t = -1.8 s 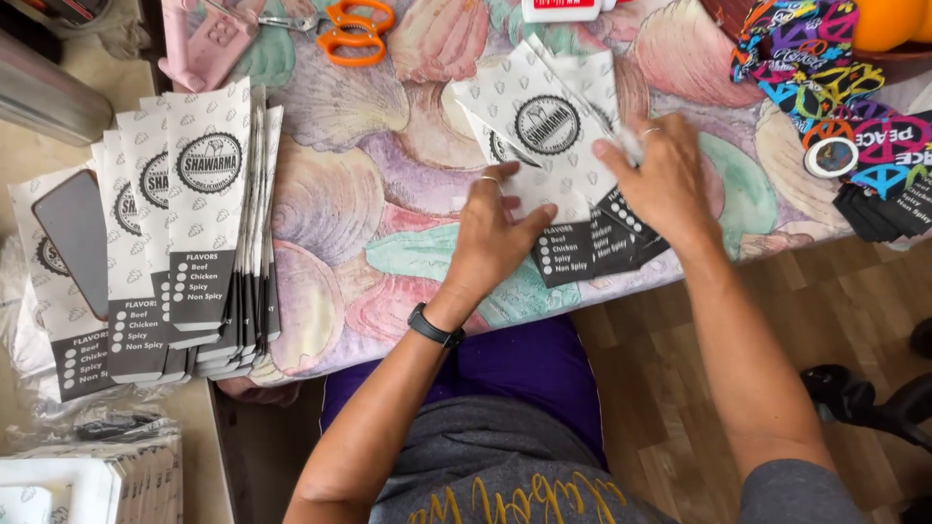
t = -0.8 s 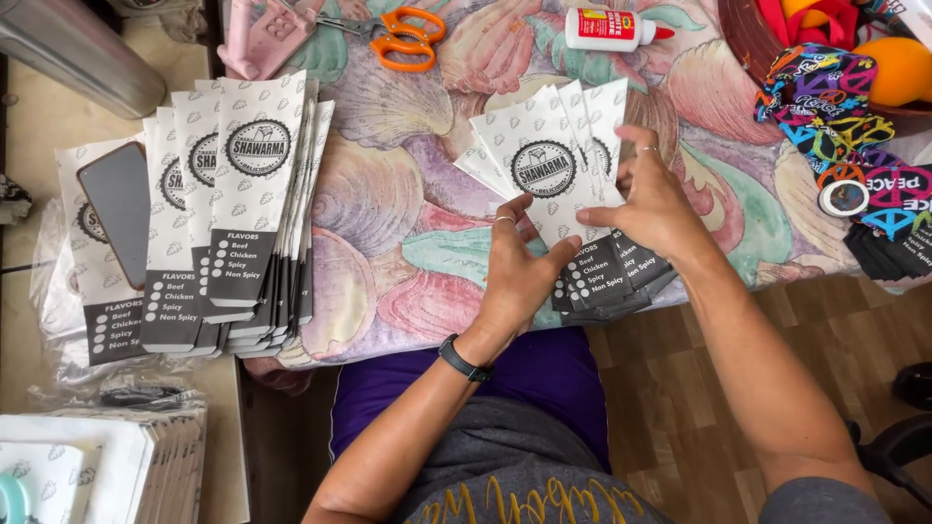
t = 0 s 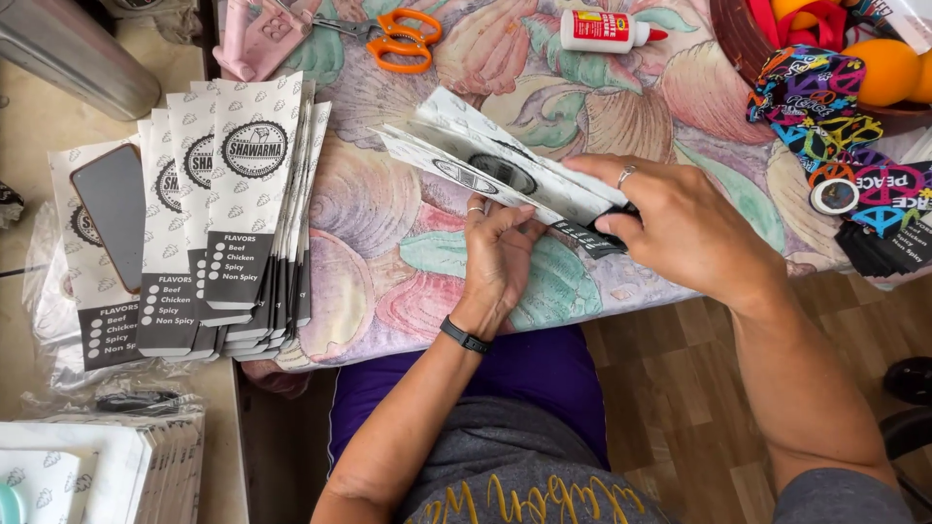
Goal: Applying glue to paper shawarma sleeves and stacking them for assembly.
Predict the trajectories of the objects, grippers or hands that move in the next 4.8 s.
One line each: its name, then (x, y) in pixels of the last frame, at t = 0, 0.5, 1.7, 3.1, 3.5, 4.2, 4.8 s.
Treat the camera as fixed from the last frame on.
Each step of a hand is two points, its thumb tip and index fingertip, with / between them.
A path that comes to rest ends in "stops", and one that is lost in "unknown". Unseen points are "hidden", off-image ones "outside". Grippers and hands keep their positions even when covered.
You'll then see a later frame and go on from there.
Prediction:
bunch of paper shawarma sleeves: (502, 172) (527, 183) (592, 213) (598, 241) (592, 237) stops
left hand: (527, 212)/(497, 188) (522, 211)/(495, 198) (508, 220)/(486, 157) (536, 236)/(509, 173) stops
right hand: (608, 218)/(573, 155) (624, 256)/(644, 159) (722, 237)/(747, 193) (768, 264)/(752, 235) (752, 275)/(740, 268) (731, 267)/(736, 264) (728, 270)/(742, 262)

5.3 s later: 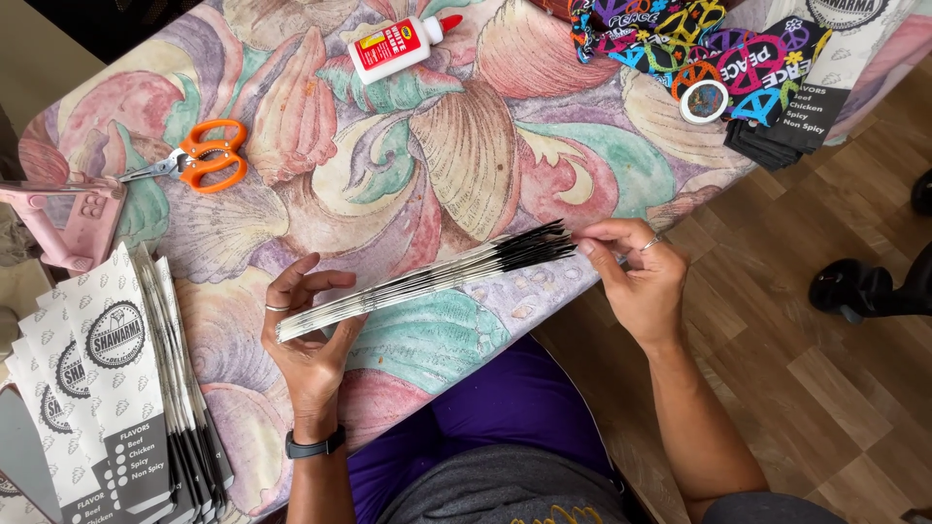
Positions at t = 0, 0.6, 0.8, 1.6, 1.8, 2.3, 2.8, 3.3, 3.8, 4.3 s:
bunch of paper shawarma sleeves: (427, 282) (425, 281) (425, 281) (423, 289) (425, 288) (445, 338) (436, 482) outside outside outside
left hand: (370, 305)/(314, 261) (372, 305)/(316, 261) (371, 305)/(316, 261) (355, 311)/(309, 270) (365, 310)/(323, 268) (348, 375)/(296, 307) outside outside outside outside
right hand: (582, 241)/(587, 232) (572, 231)/(571, 229) (576, 225)/(571, 221) (549, 253)/(550, 237) (542, 264)/(540, 224) (600, 295)/(608, 279) outside outside outside outside

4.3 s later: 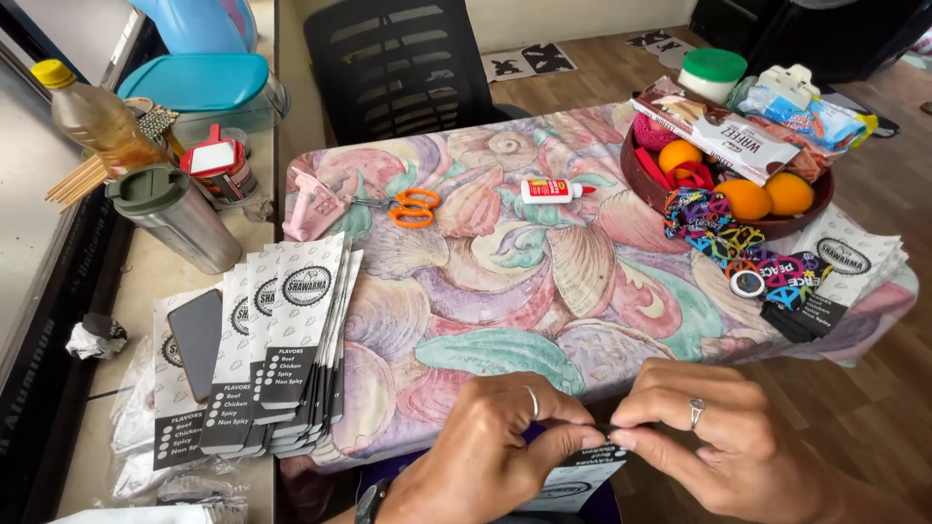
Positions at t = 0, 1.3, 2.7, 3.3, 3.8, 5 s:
bunch of paper shawarma sleeves: (571, 480) (549, 413) (758, 236) (851, 269) hidden hidden
white and black shawarma sleeve: (299, 317) (299, 317) (299, 317) (338, 299) (499, 282) (523, 305)
white and black shawarma sleeve: hidden hidden hidden (310, 314) (441, 286) (460, 292)
white and black shawarma sleeve: hidden hidden hidden hidden (408, 282) (456, 295)
left hand: (602, 435)/(593, 422) (546, 373)/(533, 401) (297, 302)/(310, 273) (353, 329)/(324, 310) (503, 309)/(461, 281) (548, 379)/(543, 376)
right hand: (617, 433)/(622, 433) (577, 401)/(562, 353) (773, 275)/(814, 247) (839, 305)/(865, 297) (665, 289)/(673, 270) (556, 374)/(556, 374)

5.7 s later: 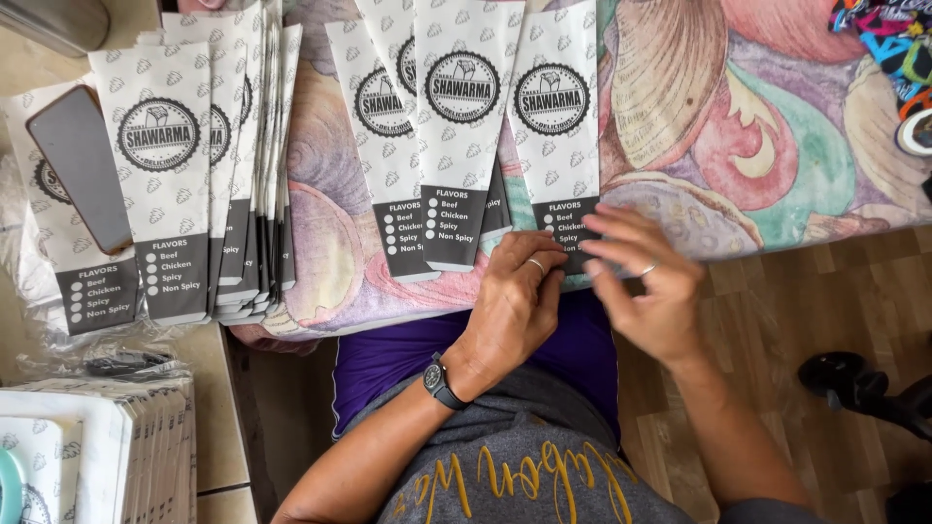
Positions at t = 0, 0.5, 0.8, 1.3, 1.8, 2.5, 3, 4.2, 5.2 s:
white and black shawarma sleeve: (556, 140) (718, 116) (798, 94) stops
white and black shawarma sleeve: (460, 128) (509, 130) (602, 129) (599, 128) (598, 129) (607, 126) (737, 102) stops
white and black shawarma sleeve: (411, 99) (411, 99) (411, 99) (411, 99) (411, 99) (411, 99) (411, 99) (586, 116) (581, 131)
left hand: (562, 267)/(567, 261) (506, 253)/(542, 208) (619, 237)/(628, 197) (611, 274)/(603, 263) (605, 257)/(598, 258) (599, 265)/(616, 227) (740, 237)/(756, 196) (586, 250)/(596, 226) (581, 262)/(588, 252)
right hand: (589, 256)/(579, 247) (738, 230)/(725, 217) (807, 196)/(788, 186) (617, 266)/(623, 260) (622, 254)/(633, 258) (714, 232)/(719, 213) (830, 211)/(827, 194) (601, 271)/(607, 253) (618, 249)/(624, 251)

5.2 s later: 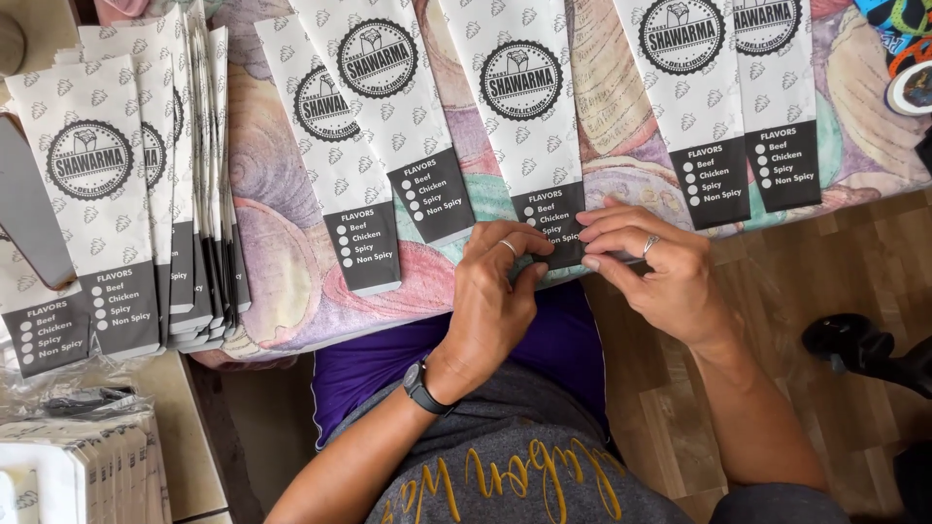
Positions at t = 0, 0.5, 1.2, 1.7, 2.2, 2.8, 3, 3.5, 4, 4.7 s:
white and black shawarma sleeve: (532, 124) (560, 115) (626, 95) stops
white and black shawarma sleeve: (396, 102) (396, 102) (396, 102) (493, 123) (488, 134) (494, 135) (496, 136) (498, 134) (548, 119) (560, 110)
left hand: (544, 264)/(549, 253) (586, 255)/(609, 220) (635, 231)/(654, 198) (516, 257)/(537, 220) (526, 285)/(515, 274) (521, 268)/(511, 274) (517, 271)/(514, 266) (514, 276)/(515, 264) (563, 264)/(588, 229) (353, 284)/(393, 203)
right hand: (578, 250)/(584, 253) (734, 214)/(733, 198) (739, 212)/(743, 194) (578, 257)/(577, 247) (531, 279)/(535, 268) (539, 263)/(548, 264) (538, 265)/(549, 261) (549, 263)/(549, 258) (649, 232)/(651, 214) (649, 228)/(652, 218)

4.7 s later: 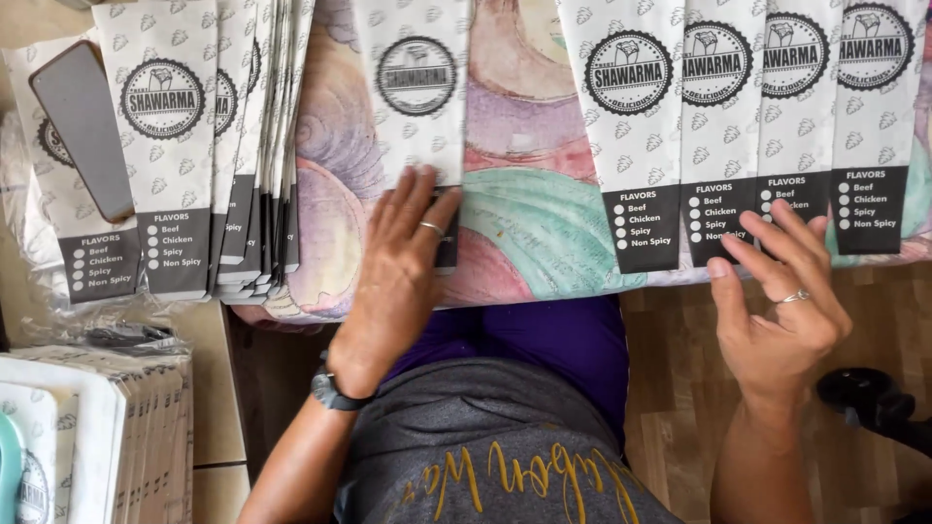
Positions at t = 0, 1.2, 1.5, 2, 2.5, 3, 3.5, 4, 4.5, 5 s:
white and black shawarma sleeve: (417, 119) (513, 137) (520, 135) (548, 131) (558, 128) stops
white and black shawarma sleeve: (167, 146) (167, 146) (167, 146) (167, 146) (167, 146) (167, 146) (167, 146) (236, 143) (389, 145) (414, 147)
left hand: (401, 262)/(458, 187) (527, 280)/(521, 276) (510, 279)/(519, 268) (553, 280)/(571, 248) (560, 277)/(581, 243) (557, 271)/(587, 241) (524, 276)/(547, 243) (260, 253)/(230, 180) (360, 259)/(381, 207) (374, 227)/(362, 183)
right hand: (720, 251)/(725, 241) (537, 276)/(546, 278) (556, 266)/(561, 272) (666, 255)/(667, 244) (645, 261)/(650, 245) (654, 261)/(656, 246) (647, 259)/(655, 247) (597, 256)/(602, 248) (422, 306)/(405, 274) (428, 309)/(421, 273)

